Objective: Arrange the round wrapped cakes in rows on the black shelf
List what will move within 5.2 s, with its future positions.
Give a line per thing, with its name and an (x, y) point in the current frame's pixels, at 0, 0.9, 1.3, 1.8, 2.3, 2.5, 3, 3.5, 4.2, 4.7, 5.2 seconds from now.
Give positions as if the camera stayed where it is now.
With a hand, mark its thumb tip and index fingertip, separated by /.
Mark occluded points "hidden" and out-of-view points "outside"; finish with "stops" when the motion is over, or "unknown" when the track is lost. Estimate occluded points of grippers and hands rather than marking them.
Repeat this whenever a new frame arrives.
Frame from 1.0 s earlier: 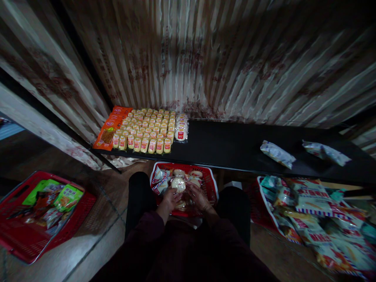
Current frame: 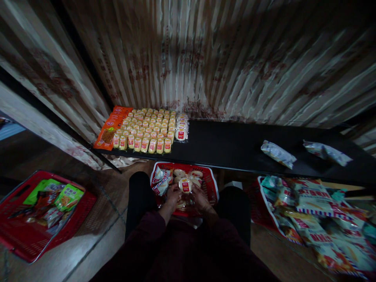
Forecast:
round wrapped cake with red label: (186, 186) (185, 178) (186, 169) (187, 156) (186, 148) (185, 146) (185, 140) (183, 139) stops
left hand: (182, 191)/(180, 185) (179, 181)/(178, 175) (179, 173)/(180, 168) (181, 162)/(181, 155) (179, 157)/(180, 148) (179, 155)/(181, 147) (182, 153)/(183, 144) stops
right hand: (193, 186)/(187, 181) (191, 181)/(189, 176) (191, 174)/(191, 168) (192, 161)/(194, 156) (190, 153)/(193, 150) (190, 149)/(193, 148) (191, 145)/(193, 143) (189, 142)/(190, 141) stops

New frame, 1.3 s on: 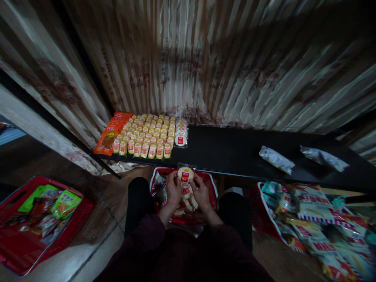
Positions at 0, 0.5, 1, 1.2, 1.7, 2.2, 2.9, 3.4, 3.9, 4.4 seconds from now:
round wrapped cake with red label: (186, 175) (187, 162) (186, 154) (185, 151) (185, 146) (183, 144) stops
left hand: (179, 179)/(179, 174) (181, 168)/(181, 161) (178, 162)/(180, 153) (179, 160)/(180, 152) (181, 158)/(183, 149) (181, 160)/(183, 149) (182, 160)/(184, 148) (182, 160)/(184, 149) (182, 160)/(184, 149) (181, 162)/(186, 155)
right hand: (191, 180)/(191, 173) (192, 167)/(193, 162) (190, 158)/(193, 155) (189, 155)/(193, 153) (190, 150)/(192, 148) (188, 148)/(190, 146) (188, 148)/(187, 147) (188, 148)/(187, 147) (188, 149)/(188, 148) (190, 159)/(187, 158)

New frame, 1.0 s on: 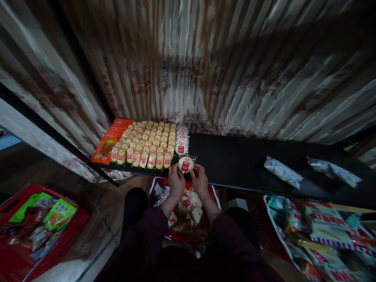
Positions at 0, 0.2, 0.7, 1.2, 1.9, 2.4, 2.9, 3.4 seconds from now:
round wrapped cake with red label: (186, 164) (185, 162) (185, 156) (183, 154) stops
right hand: (190, 169)/(194, 166) (190, 166)/(193, 164) (190, 160)/(193, 158) (189, 158)/(190, 156) (188, 158)/(188, 156) (188, 158)/(188, 157) (189, 159)/(188, 157) (191, 171)/(188, 169)

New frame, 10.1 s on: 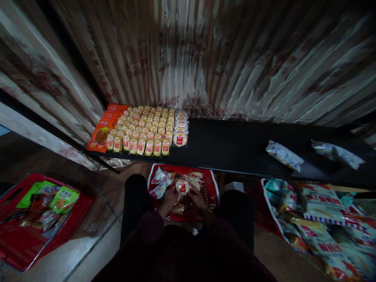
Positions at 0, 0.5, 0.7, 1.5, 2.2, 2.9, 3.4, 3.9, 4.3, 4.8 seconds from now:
round wrapped cake with red label: (183, 187) (183, 187) (184, 187) (183, 184) (184, 177) (186, 169) (187, 167) (186, 165) stops
left hand: (177, 193)/(180, 189) (178, 194)/(180, 190) (179, 194)/(181, 190) (176, 192)/(178, 184) (175, 183)/(177, 176) (177, 176)/(179, 170) (178, 176)/(180, 168) (180, 174)/(179, 165) (178, 176)/(180, 165) (183, 174)/(184, 165)
right hand: (188, 192)/(187, 184) (188, 192)/(189, 185) (190, 191)/(188, 185) (190, 190)/(188, 185) (192, 183)/(192, 174) (192, 177)/(194, 168) (194, 175)/(196, 167) (193, 174)/(195, 164) stops

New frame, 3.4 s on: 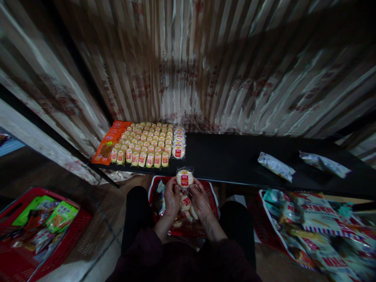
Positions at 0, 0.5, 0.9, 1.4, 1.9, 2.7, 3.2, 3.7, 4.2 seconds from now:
left hand: (177, 186)/(178, 179) (178, 185)/(178, 176) (177, 186)/(178, 176) (182, 184)/(182, 175) (182, 179)/(184, 176) (174, 177)/(179, 178) (176, 178)/(180, 177) (176, 179)/(180, 175) (181, 184)/(180, 173)
right hand: (191, 185)/(193, 177) (190, 183)/(192, 175) (189, 183)/(192, 174) (190, 182)/(193, 173) (182, 187)/(183, 176) (188, 186)/(186, 179) (188, 186)/(186, 180) (182, 186)/(183, 176) (187, 183)/(184, 177)

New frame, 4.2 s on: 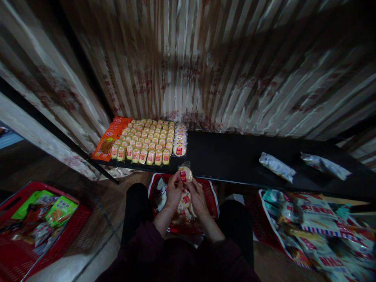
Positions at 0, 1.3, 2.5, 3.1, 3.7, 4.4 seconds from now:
round wrapped cake with red label: (185, 175) (183, 165) (182, 156) stops
left hand: (182, 182)/(181, 171) (178, 171)/(180, 161) (178, 165)/(179, 154) (178, 167)/(180, 156) (179, 169)/(181, 158) (180, 170)/(182, 158)
right hand: (188, 181)/(185, 175) (188, 166)/(189, 164) (187, 158)/(187, 156) (186, 156)/(186, 154) stops

